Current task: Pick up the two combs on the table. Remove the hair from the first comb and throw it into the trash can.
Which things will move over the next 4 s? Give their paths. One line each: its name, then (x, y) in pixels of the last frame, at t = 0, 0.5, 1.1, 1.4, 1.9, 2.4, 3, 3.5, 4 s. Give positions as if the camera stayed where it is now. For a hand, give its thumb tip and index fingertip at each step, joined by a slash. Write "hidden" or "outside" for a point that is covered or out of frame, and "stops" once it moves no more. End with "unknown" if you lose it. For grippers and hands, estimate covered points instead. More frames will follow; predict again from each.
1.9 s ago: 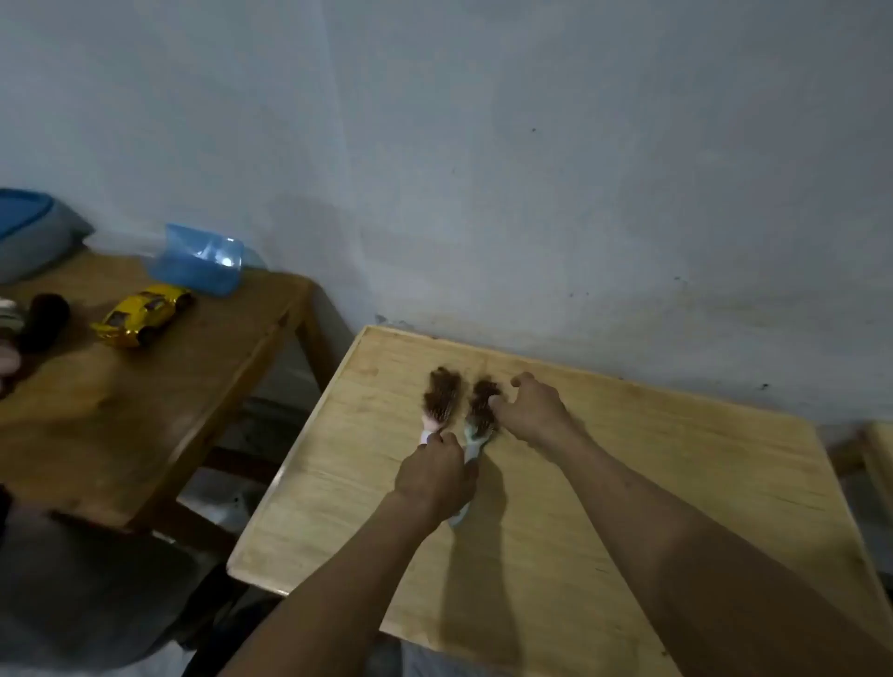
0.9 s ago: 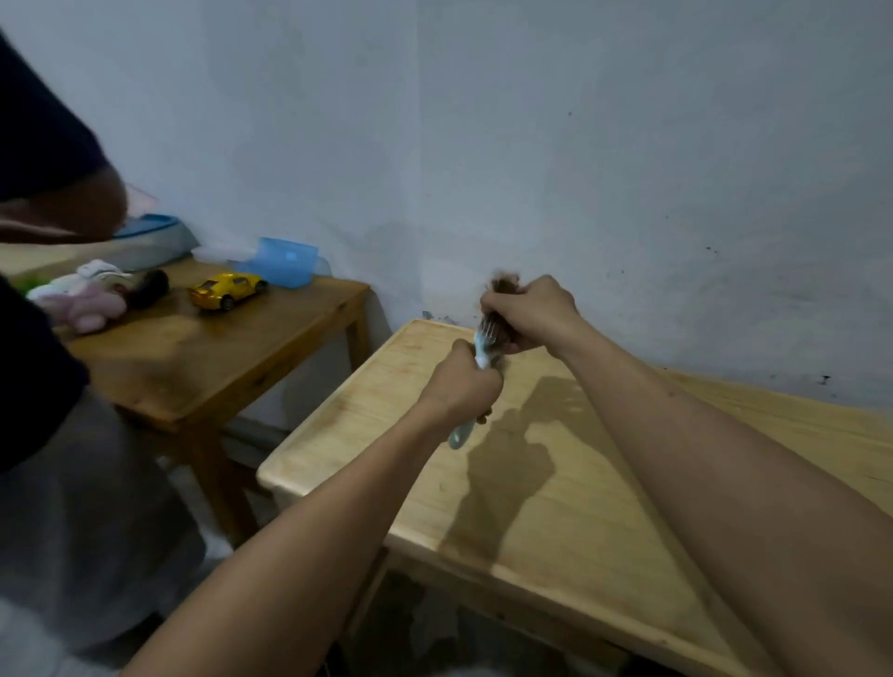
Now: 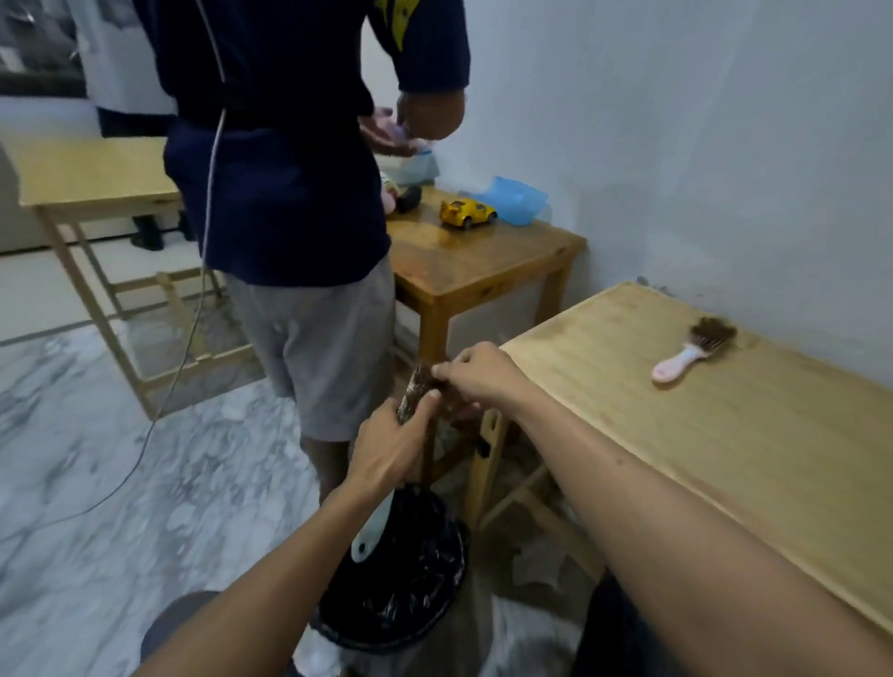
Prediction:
light blue hairbrush: (406, 412) (392, 503) (343, 541) (349, 537) (324, 523) (361, 508) (337, 509) (357, 513) (338, 509)
clump of brown hair: (426, 385) (405, 480) (358, 524) (365, 520) (335, 500) (383, 504) (353, 492) (382, 497) (384, 505)
left hand: (436, 387)/(422, 420) (409, 483)/(399, 525) (353, 522)/(350, 568) (359, 519)/(355, 563) (333, 496)/(329, 538) (375, 497)/(362, 532) (349, 491)/(343, 531) (371, 500)/(354, 536) (347, 495)/(330, 540)
right hand: (434, 367)/(440, 385) (420, 464)/(420, 471) (432, 469)/(430, 473) (415, 509)/(410, 472) (424, 500)/(420, 509) (386, 512)/(376, 505) (407, 520)/(397, 493) (394, 465)/(393, 471) (415, 505)/(404, 485)

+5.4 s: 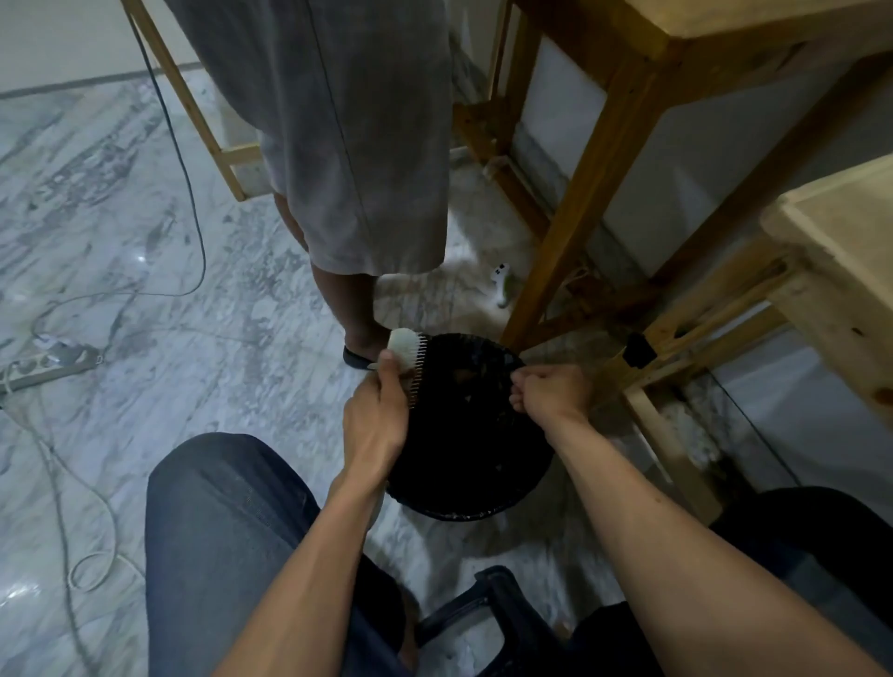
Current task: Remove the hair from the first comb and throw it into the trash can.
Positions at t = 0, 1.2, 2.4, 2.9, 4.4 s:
light blue hairbrush: (405, 374) (433, 382) (417, 359) (438, 368) (403, 363)
left hand: (385, 347)/(409, 383) (434, 396)/(430, 413) (419, 380)/(419, 380) (438, 390)/(435, 389) (401, 384)/(396, 379)
right hand: (518, 375)/(509, 381) (518, 367)/(505, 368) (520, 379)/(512, 380) (458, 359)/(462, 374) (518, 378)/(510, 386)

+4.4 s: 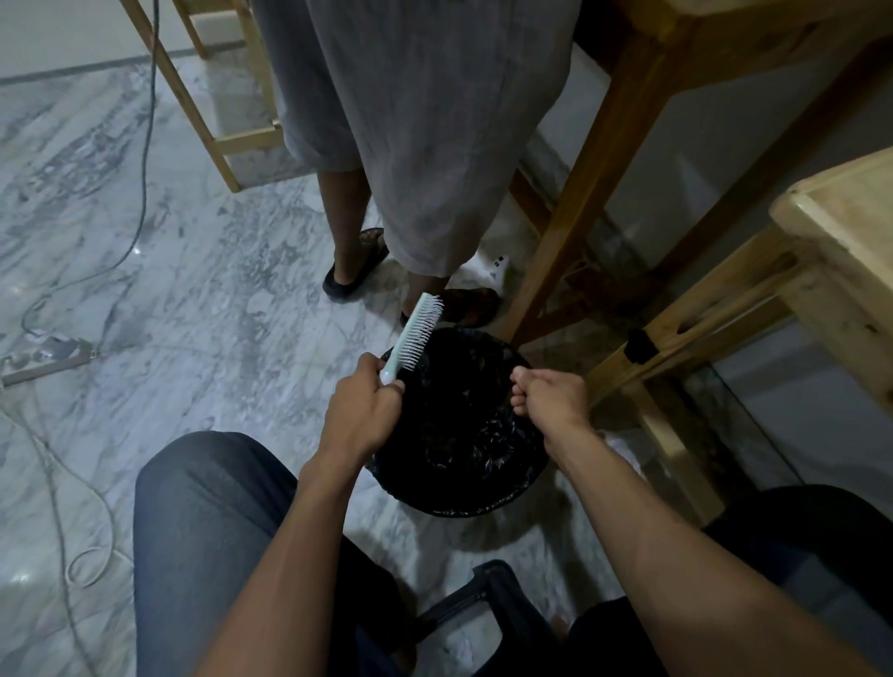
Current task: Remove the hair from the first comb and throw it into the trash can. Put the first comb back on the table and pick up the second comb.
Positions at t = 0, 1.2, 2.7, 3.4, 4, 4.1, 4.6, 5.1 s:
light blue hairbrush: (398, 359) (444, 369) outside outside outside stops
pink hairbrush: hidden hidden hidden outside outside outside hidden (823, 227)
clump of brown hair: hidden hidden outside outside outside outside outside (886, 127)
left hand: (396, 380)/(391, 375) (429, 391)/(436, 407) outside outside outside outside outside outside/(731, 281)
right hand: (516, 373)/(508, 382) (474, 336)/(459, 351) outside outside outside outside outside outside/(860, 111)

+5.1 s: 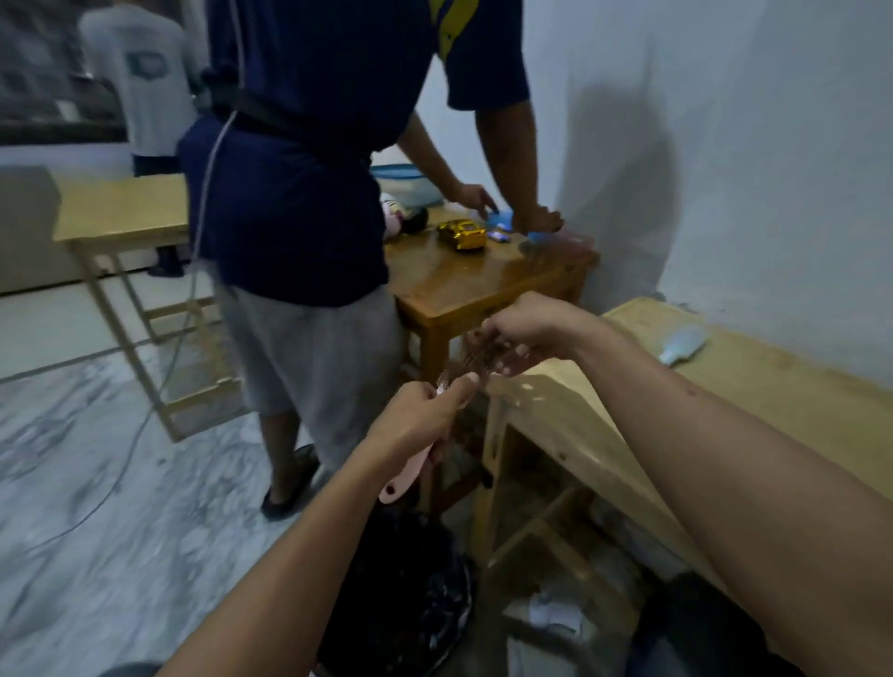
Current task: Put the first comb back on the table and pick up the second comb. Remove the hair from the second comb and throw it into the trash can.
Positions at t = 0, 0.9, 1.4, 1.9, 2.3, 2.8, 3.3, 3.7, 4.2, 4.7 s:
pink hairbrush: (441, 395) (349, 584) (337, 557) (317, 545) (343, 550) (309, 546) (330, 542) (323, 544) (327, 547) (331, 554)
clump of brown hair: (470, 359) (371, 562) (362, 540) (329, 525) (355, 536) (319, 525) (343, 532) (340, 524) (352, 521) (378, 512)
left hand: (477, 371)/(460, 418) (371, 573)/(353, 639) (361, 548)/(331, 605) (334, 536)/(320, 586) (327, 547)/(332, 582) (291, 554)/(309, 583) (312, 543)/(315, 580) (304, 543)/(305, 581) (308, 546)/(309, 581) (304, 552)/(310, 594)
right hand: (489, 333)/(490, 346) (406, 522)/(408, 527) (414, 534)/(410, 501) (441, 526)/(441, 531) (375, 567)/(367, 522) (424, 513)/(422, 524) (358, 555)/(353, 527) (415, 513)/(409, 521) (378, 504)/(378, 517) (405, 486)/(403, 492)

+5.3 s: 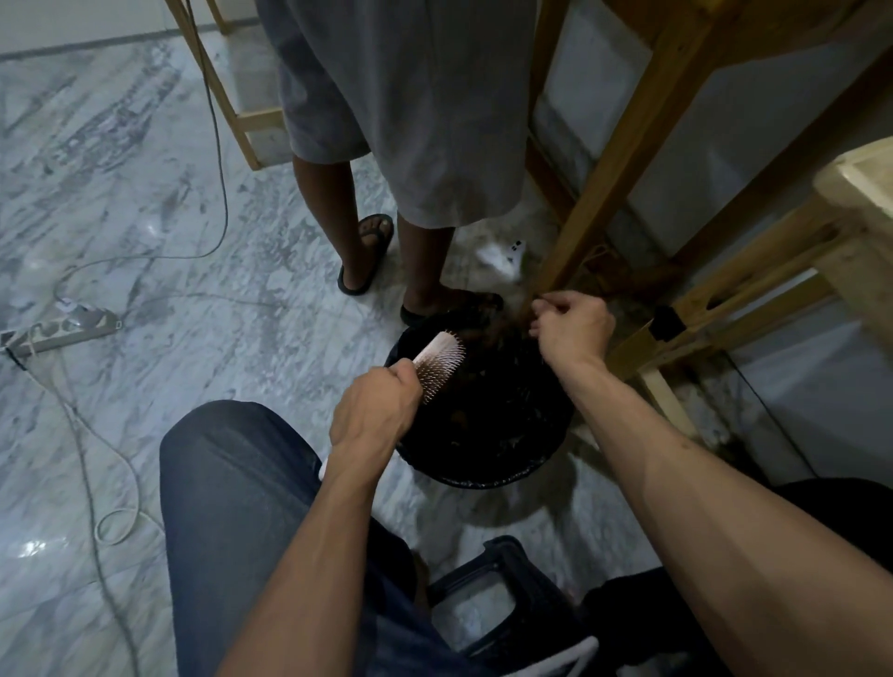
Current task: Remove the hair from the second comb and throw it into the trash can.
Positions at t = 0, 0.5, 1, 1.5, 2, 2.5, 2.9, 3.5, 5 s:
pink hairbrush: (427, 374) (444, 359) (430, 356) (416, 351) (448, 360) (408, 345) (441, 343) (442, 335) (433, 342)
left hand: (395, 361)/(395, 404) (413, 346)/(415, 390) (399, 348)/(403, 391) (387, 345)/(392, 386) (422, 349)/(424, 387) (399, 376)/(407, 383) (431, 363)/(445, 366) (434, 364)/(439, 350) (429, 355)/(414, 352)
right hand: (537, 302)/(533, 301) (462, 380)/(456, 351) (519, 348)/(507, 344) (503, 341)/(495, 347) (469, 358)/(466, 347) (551, 332)/(544, 334) (478, 360)/(491, 319) (529, 342)/(527, 355) (496, 334)/(497, 320)

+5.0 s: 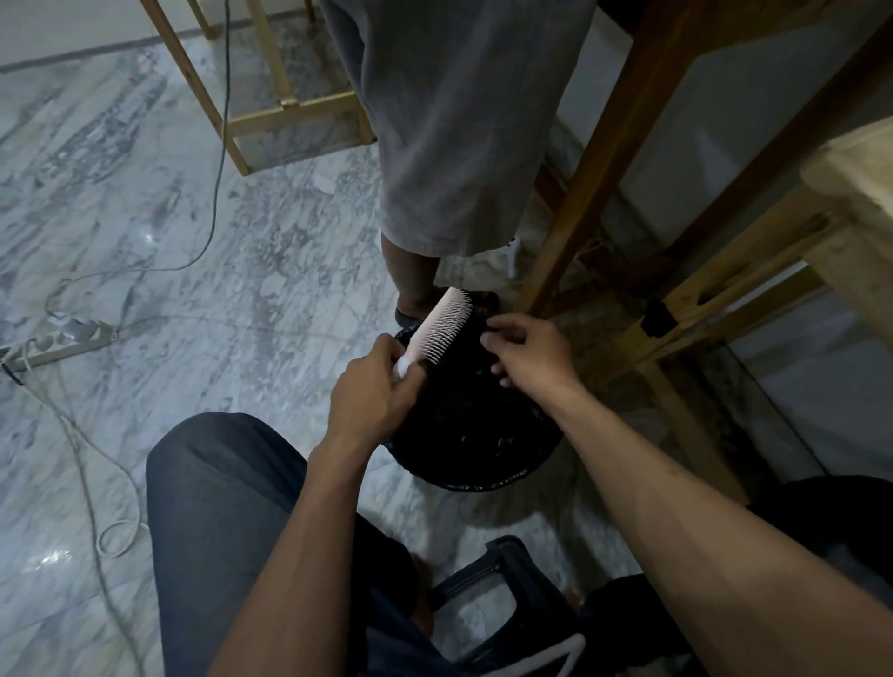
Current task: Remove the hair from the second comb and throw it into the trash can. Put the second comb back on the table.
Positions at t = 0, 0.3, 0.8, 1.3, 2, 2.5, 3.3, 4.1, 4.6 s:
pink hairbrush: (423, 346) (441, 345) (456, 362) (435, 351) (417, 362) (427, 338) (838, 21) outside outside
left hand: (419, 360)/(403, 357) (434, 360)/(422, 361) (453, 372)/(439, 376) (432, 361)/(415, 373) (411, 374)/(391, 372) (429, 369)/(423, 364) (859, 104)/(822, 73) outside outside
right hand: (486, 336)/(488, 321) (467, 320)/(466, 314) (498, 333)/(499, 318) (521, 332)/(512, 338) (504, 332)/(491, 326) (508, 360)/(506, 321) outside outside outside

